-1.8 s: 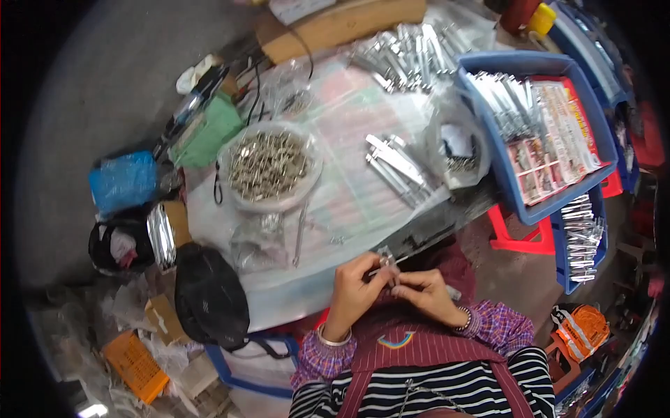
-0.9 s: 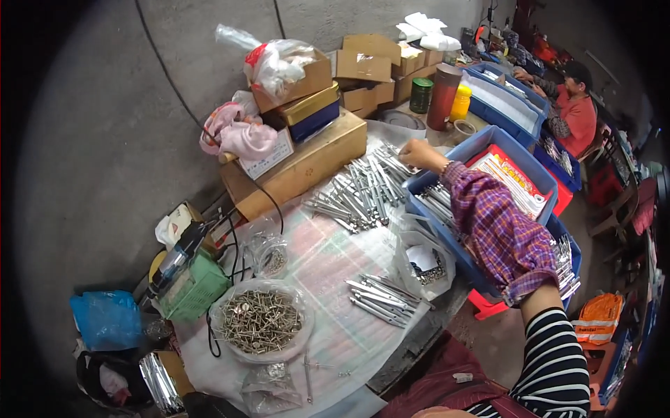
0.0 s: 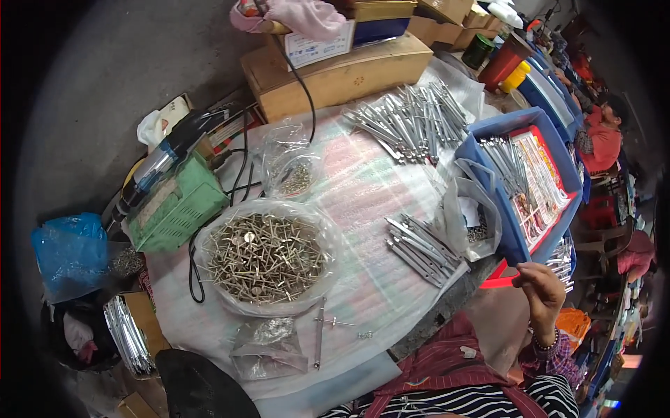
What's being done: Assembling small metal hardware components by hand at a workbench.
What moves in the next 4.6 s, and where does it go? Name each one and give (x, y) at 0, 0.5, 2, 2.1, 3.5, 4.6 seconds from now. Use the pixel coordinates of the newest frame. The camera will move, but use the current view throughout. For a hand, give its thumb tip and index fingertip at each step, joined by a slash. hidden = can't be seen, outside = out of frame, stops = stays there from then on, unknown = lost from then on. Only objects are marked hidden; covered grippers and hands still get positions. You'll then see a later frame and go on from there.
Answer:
left hand: (336, 374)/(335, 369) (322, 402)/(320, 397) (340, 393)/(333, 390) (347, 395)/(341, 391) (320, 347)/(319, 338) (320, 333)/(318, 319)
right hand: (525, 281)/(522, 271) (509, 301)/(505, 294) (466, 358)/(458, 356) (467, 357)/(459, 355) (437, 351)/(424, 351) (486, 269)/(484, 254)

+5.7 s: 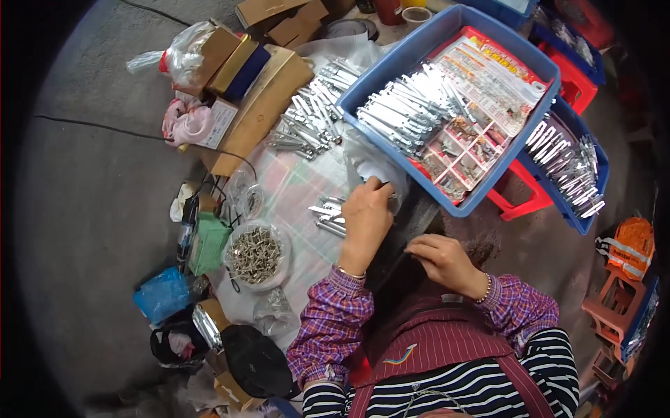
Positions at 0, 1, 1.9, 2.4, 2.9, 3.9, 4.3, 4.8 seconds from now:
silver metal compass leg: hidden (262, 293) (296, 325) (302, 323) (325, 319) (338, 319) (328, 321) (321, 321)
threaded rod with thumbwheel: hidden hidden (315, 311) (321, 309) (348, 305) (350, 309) (351, 311) (341, 311)
left hand: (383, 199)/(388, 193) (279, 282)/(283, 274) (310, 315)/(306, 308) (316, 314)/(312, 306) (340, 312)/(337, 305) (356, 317)/(352, 309) (347, 317)/(344, 311) (339, 316)/(335, 311)
right hand: (421, 257)/(412, 250) (388, 290)/(379, 282) (335, 284)/(331, 278) (333, 285)/(326, 281) (353, 298)/(347, 297) (359, 311)/(352, 302) (358, 295)/(352, 285) (364, 237)/(366, 234)

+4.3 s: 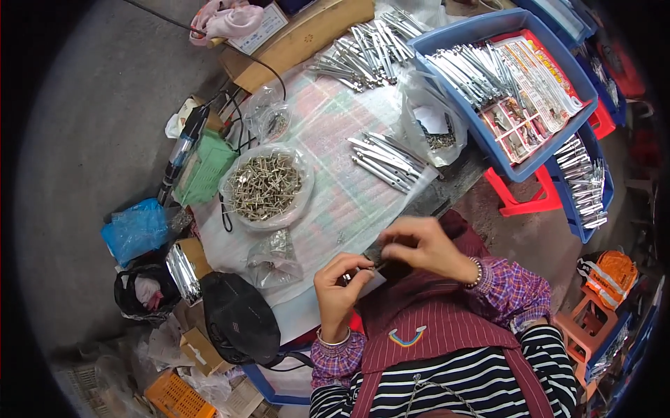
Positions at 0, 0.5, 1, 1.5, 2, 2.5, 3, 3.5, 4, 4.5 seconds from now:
silver metal compass leg: (345, 277) (335, 276) (326, 274) (358, 276) (360, 279) (366, 278) (364, 280) (362, 276) (364, 277) (368, 266)
threaded rod with thumbwheel: (371, 269) (358, 267) (350, 263) (382, 265) (383, 269) (391, 269) (392, 276) (392, 280) (393, 275) (386, 270)
silver metal compass leg: hidden hidden (420, 244) (407, 266) (401, 271) (401, 272) (402, 278) (404, 285) (404, 279) (405, 277)
left hand: (370, 274)/(369, 267) (359, 272)/(357, 265) (352, 267)/(349, 261) (383, 271)/(380, 263) (385, 271)/(381, 265) (388, 273)/(386, 266) (392, 279)/(387, 272) (393, 281)/(384, 268) (391, 276)/(386, 266) (379, 267)/(380, 253)
right hand: (389, 249)/(384, 236) (397, 188)/(400, 184) (419, 226)/(415, 226) (404, 255)/(389, 258) (400, 262)/(385, 260) (402, 266)/(389, 262) (402, 276)/(390, 269) (402, 286)/(388, 276) (404, 279)/(390, 271) (405, 275)/(392, 264)

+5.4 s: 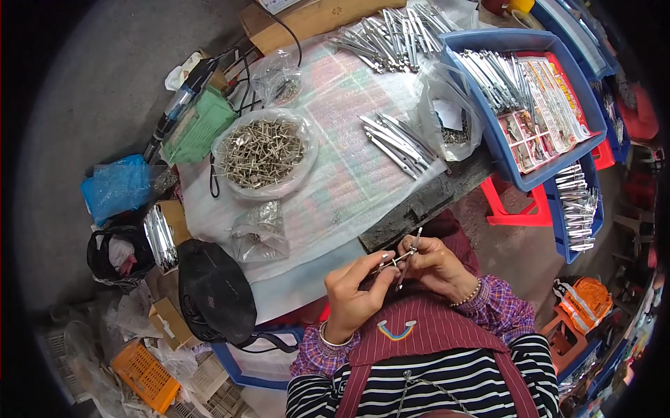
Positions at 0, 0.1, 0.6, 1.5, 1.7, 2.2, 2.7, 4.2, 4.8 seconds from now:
silver metal compass leg: (376, 271) (375, 271) (374, 268) (374, 262) (373, 261) (371, 262) (374, 265) (387, 252) (389, 256)
silver metal compass leg: (409, 258) (409, 258) (412, 248) (408, 252) (406, 251) (403, 255) (407, 262) (397, 252) (397, 257)
right hand: (411, 258)/(404, 250) (411, 259)/(404, 250) (406, 258)/(406, 249) (406, 260)/(403, 249) (405, 261)/(402, 252) (404, 261)/(402, 251) (405, 256)/(402, 252) (396, 263)/(393, 249) (398, 266)/(397, 254)

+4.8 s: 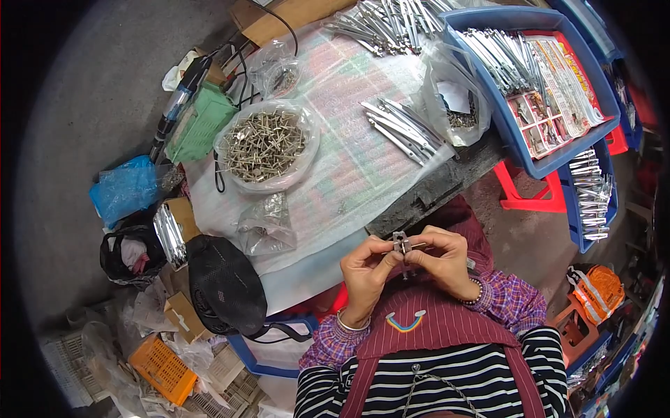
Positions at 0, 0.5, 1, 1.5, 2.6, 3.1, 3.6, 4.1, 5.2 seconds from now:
silver metal compass leg: (397, 247) (397, 251) (388, 244) (397, 268) (384, 246) (376, 245) (378, 241) (371, 240) (371, 243)
threaded rod with thumbwheel: (402, 247) (399, 241) (396, 243) (404, 267) (387, 248) (382, 246) (383, 241) (375, 246) (377, 244)
silver metal compass leg: (405, 248) (406, 250) (394, 254) (412, 255) (392, 247) (388, 247) (387, 241) (382, 246) (382, 245)
left hand: (398, 251)/(395, 246) (396, 246)/(393, 238) (389, 247)/(386, 234) (398, 267)/(397, 258) (388, 254)/(382, 236) (382, 249)/(376, 238) (384, 243)/(377, 243) (381, 241)/(373, 243) (376, 247)/(369, 237)
right hand: (405, 257)/(405, 244) (404, 249)/(402, 236) (402, 257)/(399, 238) (409, 233)/(422, 191) (392, 264)/(391, 253) (392, 265)/(391, 254) (388, 266)/(387, 257) (387, 268)/(384, 257) (387, 266)/(381, 254)

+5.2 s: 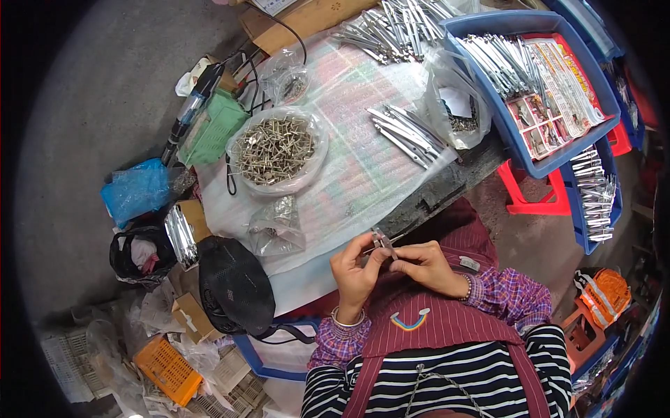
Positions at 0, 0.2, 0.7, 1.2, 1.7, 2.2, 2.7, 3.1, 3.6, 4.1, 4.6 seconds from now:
silver metal compass leg: (378, 243) (376, 242) (379, 239) (378, 245) (396, 270) (385, 246) (381, 246) (383, 245) (379, 239) stops
threaded rod with thumbwheel: (383, 245) (382, 245) (386, 242) (382, 246) (401, 272) (390, 245) (386, 246) stops
silver metal compass leg: (388, 246) (388, 246) (389, 246) (389, 246) (407, 265) (396, 259) (392, 249) stops
left hand: (382, 247)/(376, 238) (383, 245)/(378, 239) (385, 240)/(382, 242) (386, 247)/(383, 239) (396, 272)/(399, 267) (384, 248)/(381, 241) (383, 251)/(378, 245) (384, 251)/(379, 244) (383, 245)/(379, 235) (386, 246)/(379, 244) (386, 247)/(381, 250)
right hand: (393, 267)/(387, 254) (392, 271)/(389, 260) (393, 273)/(392, 267) (399, 265)/(397, 257) (420, 238)/(406, 231) (396, 275)/(396, 216) (397, 263)/(394, 248) (395, 259)/(396, 249) (395, 261)/(392, 252) stops

